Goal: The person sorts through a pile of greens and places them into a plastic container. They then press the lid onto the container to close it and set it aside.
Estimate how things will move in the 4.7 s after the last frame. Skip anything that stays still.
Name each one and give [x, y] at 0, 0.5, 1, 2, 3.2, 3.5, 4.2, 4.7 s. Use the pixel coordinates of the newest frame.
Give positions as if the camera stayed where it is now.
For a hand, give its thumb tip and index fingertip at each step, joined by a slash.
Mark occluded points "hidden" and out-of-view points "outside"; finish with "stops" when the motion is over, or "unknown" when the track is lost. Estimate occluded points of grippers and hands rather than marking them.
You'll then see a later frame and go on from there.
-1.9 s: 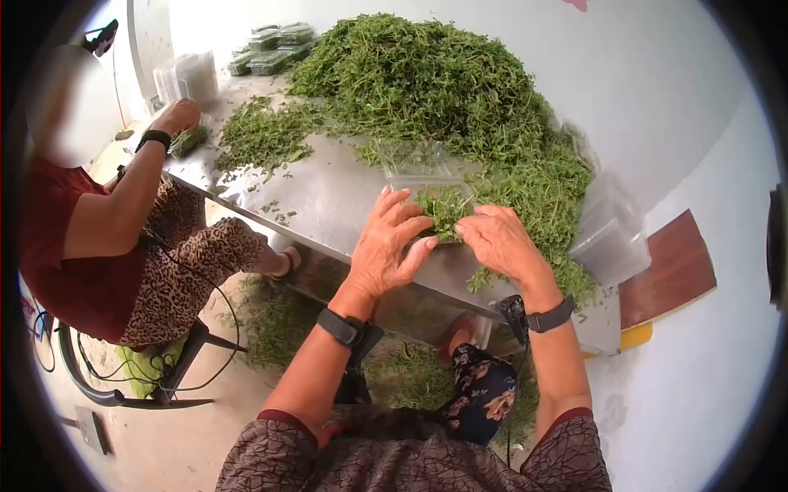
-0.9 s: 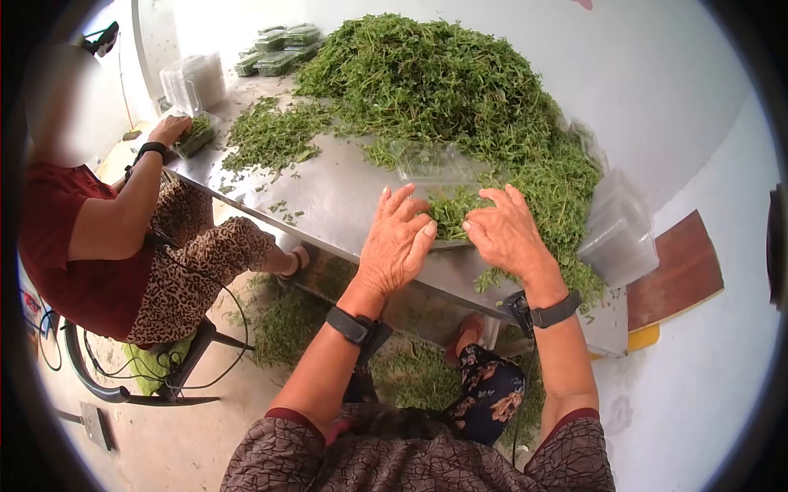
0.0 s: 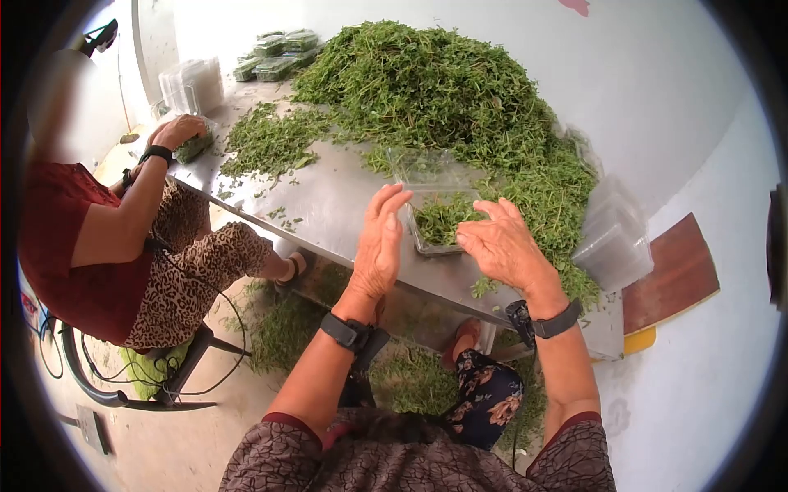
left hand: [396, 218]/[414, 199] [394, 213]/[416, 205] [416, 228]/[431, 206] [454, 282]/[448, 242] [451, 278]/[445, 232] [446, 277]/[446, 228] [441, 270]/[436, 222] [435, 263]/[431, 226]
right hand: [461, 239]/[461, 236] [427, 243]/[427, 233] [484, 228]/[477, 220] [493, 232]/[487, 220] [478, 240]/[477, 239] [484, 242]/[482, 231] [525, 247]/[528, 220] [544, 223]/[545, 220]

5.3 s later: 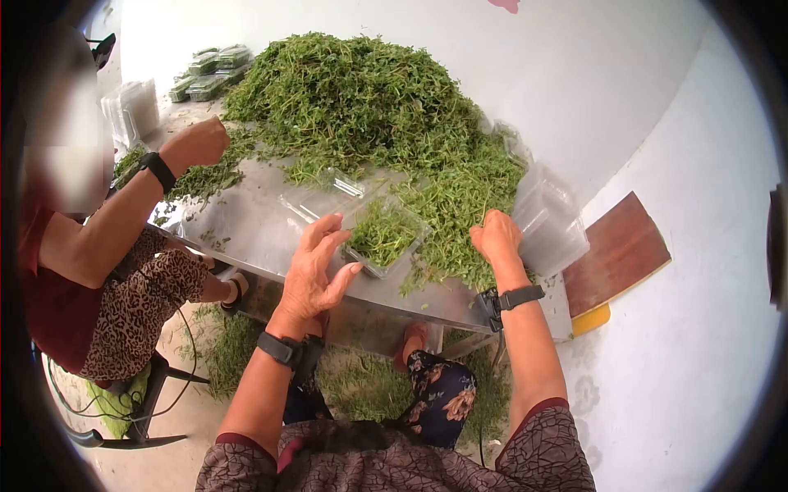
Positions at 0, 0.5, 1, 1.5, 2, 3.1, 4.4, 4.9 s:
sprig of greens: [480, 221] [495, 202] [425, 201] hidden hidden hidden hidden hidden
right hand: [473, 226]/[486, 227] [503, 205]/[506, 205] [445, 203]/[441, 208] [459, 241]/[469, 221] [467, 237]/[468, 237] [475, 208]/[469, 200] [379, 240]/[386, 235] [383, 252]/[380, 242]

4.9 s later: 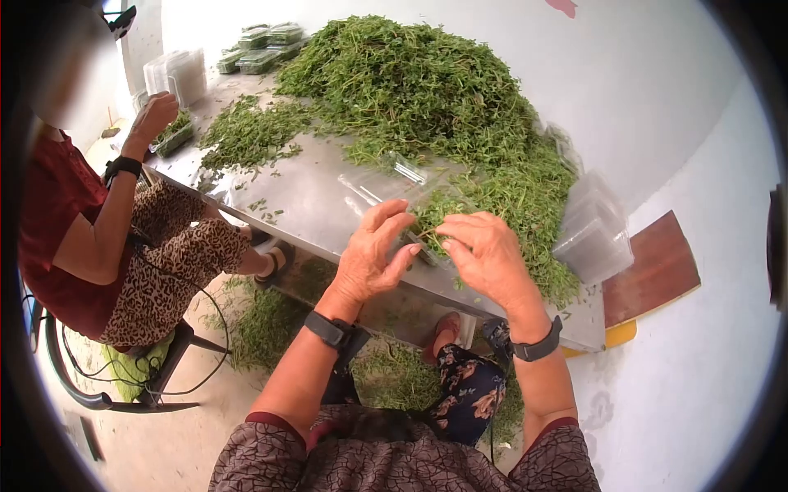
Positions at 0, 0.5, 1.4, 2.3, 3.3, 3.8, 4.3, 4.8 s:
right hand: [449, 242]/[446, 231] [439, 250]/[451, 254] [548, 211]/[547, 211] [512, 205]/[514, 186] [558, 216]/[554, 211] [518, 203]/[531, 204] [540, 193]/[537, 189] [481, 215]/[476, 204]

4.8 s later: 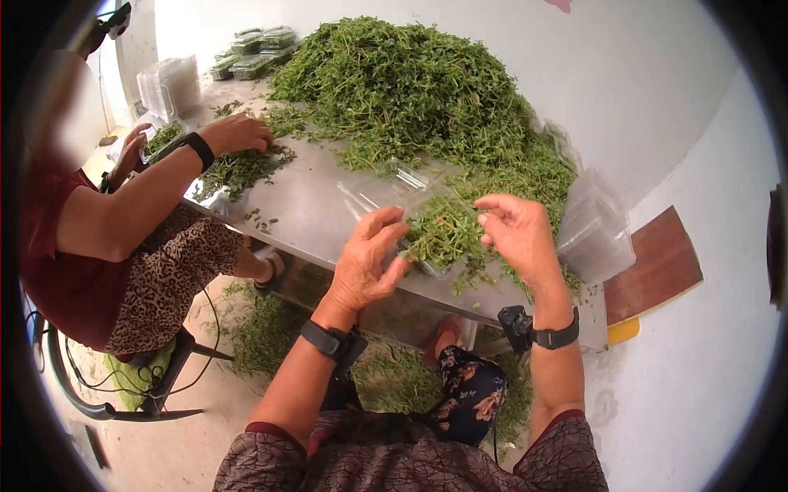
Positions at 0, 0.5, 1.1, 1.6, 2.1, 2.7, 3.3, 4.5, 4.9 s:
clear plastic clamshell container: [417, 219] [420, 219] [415, 228] [418, 232] [418, 228] [418, 228] [410, 225] [395, 214] [395, 214]
left hand: [401, 258]/[404, 230] [397, 259]/[406, 226] [431, 264]/[433, 242] [467, 251]/[465, 236] [431, 225]/[423, 219] [420, 220]/[441, 216] [412, 218]/[419, 218] [410, 261]/[428, 249] [403, 257]/[417, 240]
right hand: [478, 219]/[473, 207] [487, 273]/[489, 263] [485, 284]/[485, 278] [484, 283]/[485, 278] [483, 285]/[483, 281] [483, 278]/[485, 264] [430, 266]/[442, 251] [465, 259]/[465, 238] [505, 211]/[519, 198]

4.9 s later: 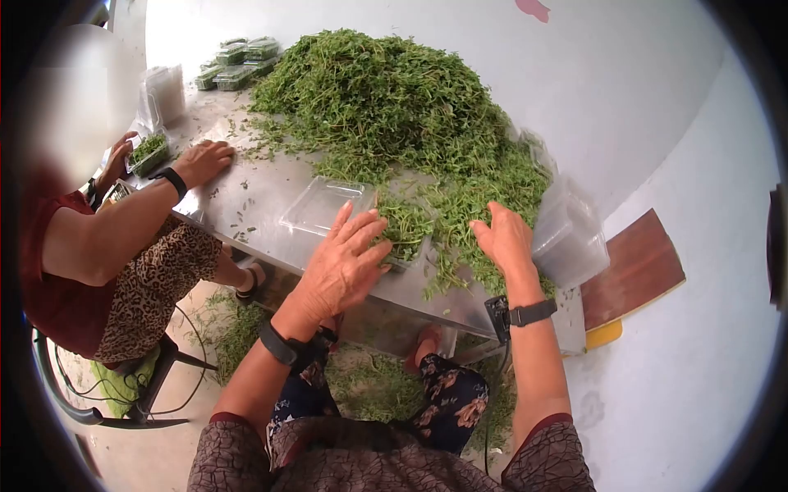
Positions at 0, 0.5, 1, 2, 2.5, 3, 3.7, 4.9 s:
left hand: [372, 264]/[386, 247] [369, 270]/[375, 247] [362, 356]/[365, 346] [349, 350]/[345, 347] [352, 346]/[351, 343] stops
right hand: [475, 218]/[489, 205] [500, 215]/[503, 217] [472, 234]/[486, 234] [439, 197]/[437, 205] [477, 231]/[483, 229] [464, 212]/[480, 213] [510, 194]/[507, 201] [482, 242]/[494, 243]

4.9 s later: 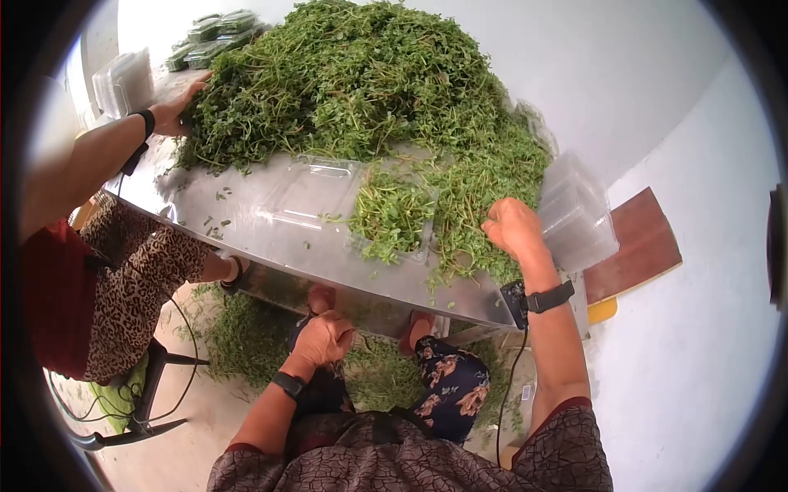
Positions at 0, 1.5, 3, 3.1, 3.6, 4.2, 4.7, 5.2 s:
left hand: [350, 335]/[346, 333] [345, 333]/[340, 333] [479, 158]/[483, 153] [468, 147]/[476, 138] [373, 191]/[401, 175] [357, 229]/[373, 202] [295, 234]/[312, 207] [301, 260]/[315, 244]
right hand: [485, 223]/[498, 225] [457, 235]/[451, 229] [487, 271]/[474, 275] [486, 271]/[474, 274] [483, 270]/[471, 272] [478, 269]/[470, 269] unknown

